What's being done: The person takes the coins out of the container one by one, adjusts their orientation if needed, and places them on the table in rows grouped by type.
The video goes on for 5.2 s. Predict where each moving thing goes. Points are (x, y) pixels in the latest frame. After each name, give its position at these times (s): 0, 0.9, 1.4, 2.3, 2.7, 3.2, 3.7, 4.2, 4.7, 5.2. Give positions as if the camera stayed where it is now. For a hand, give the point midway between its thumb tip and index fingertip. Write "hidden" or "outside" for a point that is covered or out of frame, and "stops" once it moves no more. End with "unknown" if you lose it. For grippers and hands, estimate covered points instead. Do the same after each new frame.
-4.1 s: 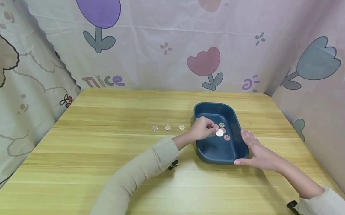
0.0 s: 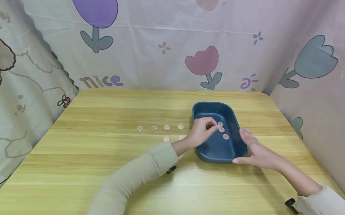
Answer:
copper coin: (226, 137) (227, 137) (226, 140) (225, 140) (218, 134) (201, 133) (181, 135) (161, 136) (152, 139) (153, 140)
left hand: (216, 128) (226, 136) (222, 141) (221, 139) (212, 134) (196, 133) (176, 135) (155, 138) (145, 140) (144, 142)

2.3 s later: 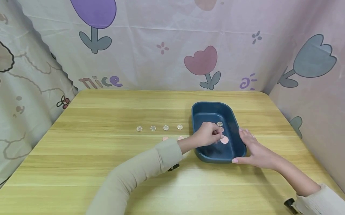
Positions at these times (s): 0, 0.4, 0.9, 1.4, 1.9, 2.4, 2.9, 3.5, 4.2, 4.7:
copper coin: (224, 140) (217, 133) (200, 133) (180, 135) (160, 137) (151, 139) stops
left hand: (220, 138) (211, 134) (195, 133) (175, 136) (154, 138) (144, 140) (144, 142) (157, 126) (194, 124) (212, 120)

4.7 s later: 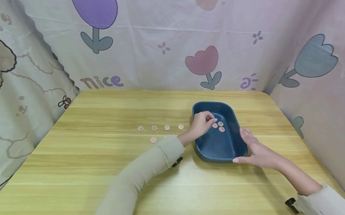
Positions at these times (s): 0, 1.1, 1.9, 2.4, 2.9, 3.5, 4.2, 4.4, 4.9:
copper coin: (215, 125) (216, 129) (217, 135) (221, 135) (214, 131) (195, 131) (166, 134) (158, 134) (141, 137)
left hand: (213, 120) (212, 130) (212, 132) (217, 133) (209, 130) (189, 131) (161, 134) (151, 134) (134, 137)

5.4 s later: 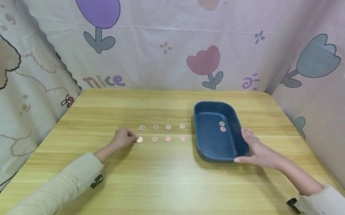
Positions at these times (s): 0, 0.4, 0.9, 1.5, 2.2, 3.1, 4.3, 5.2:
copper coin: (223, 129) (223, 129) (223, 129) (223, 129) (223, 129) (223, 129) (221, 137) (221, 139)
left hand: (131, 141) (131, 137) (147, 122) (176, 119) (209, 123) (224, 126) (219, 138) (217, 138)

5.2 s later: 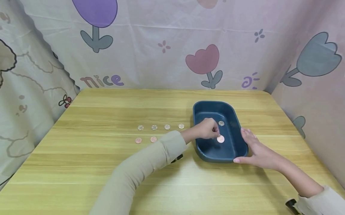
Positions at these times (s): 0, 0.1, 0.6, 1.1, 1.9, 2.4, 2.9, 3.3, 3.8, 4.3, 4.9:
copper coin: (220, 139) (221, 138) (218, 136) (200, 134) (160, 133) (137, 135) (122, 139) stops
left hand: (216, 138) (217, 137) (212, 136) (194, 135) (153, 135) (128, 136) (113, 141) (110, 143) (118, 130) (147, 124) (174, 119)

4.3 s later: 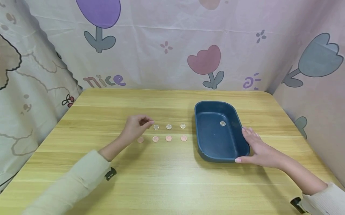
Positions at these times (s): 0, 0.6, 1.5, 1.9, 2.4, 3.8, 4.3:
pale gold coin: (223, 124) (223, 124) (223, 124) (223, 124) (223, 124) (227, 135) (227, 139)
left hand: (149, 124) (176, 119) (208, 118) (218, 117) (220, 123) (225, 135) (225, 140)

